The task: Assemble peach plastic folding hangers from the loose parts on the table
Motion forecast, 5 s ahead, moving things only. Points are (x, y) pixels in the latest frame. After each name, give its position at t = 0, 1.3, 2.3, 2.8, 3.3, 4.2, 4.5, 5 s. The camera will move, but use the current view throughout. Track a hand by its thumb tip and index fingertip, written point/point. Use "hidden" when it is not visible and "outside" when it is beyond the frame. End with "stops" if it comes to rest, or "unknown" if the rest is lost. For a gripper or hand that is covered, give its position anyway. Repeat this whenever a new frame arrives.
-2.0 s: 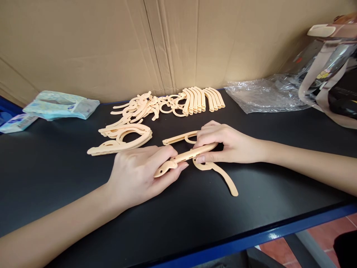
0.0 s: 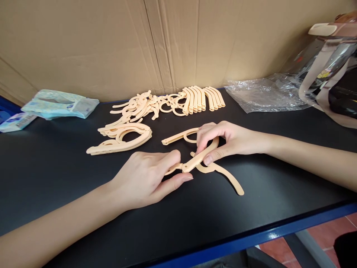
left hand: (188, 173)/(171, 176) (184, 169)/(168, 176) (183, 169)/(166, 175) stops

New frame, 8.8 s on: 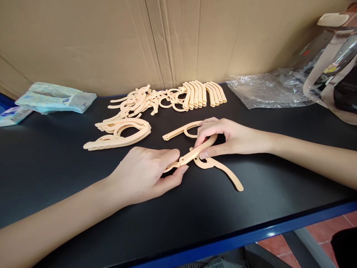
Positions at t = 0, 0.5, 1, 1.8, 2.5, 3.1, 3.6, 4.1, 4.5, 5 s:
peach slotted hanger arm: (198, 150) (198, 150) (199, 150) (199, 153) (200, 151) (200, 151) (193, 170) (198, 164) (198, 160) (198, 158)
peach hanger hook piece: (168, 167) (169, 167) (169, 167) (169, 171) (174, 164) (176, 161) (174, 167) (172, 172) (170, 169) (169, 168)
half-assembled peach hanger with hook and arm: (184, 128) (184, 128) (184, 128) (184, 128) (184, 128) (184, 128) (172, 140) (178, 134) stops
left hand: (181, 166)/(165, 174) (182, 166)/(165, 174) (182, 166)/(166, 172) (181, 168)/(167, 176) (185, 164)/(173, 171) (184, 163)/(171, 170) (196, 175)/(195, 178) (195, 179)/(167, 180) (192, 173)/(166, 178) (191, 172)/(163, 177)
right hand: (199, 160)/(199, 156) (199, 160)/(199, 156) (200, 159)/(200, 156) (200, 161)/(199, 158) (203, 162)/(197, 154) (202, 161)/(197, 154) (201, 189)/(193, 177) (205, 177)/(198, 166) (203, 172)/(197, 163) (202, 170)/(196, 161)

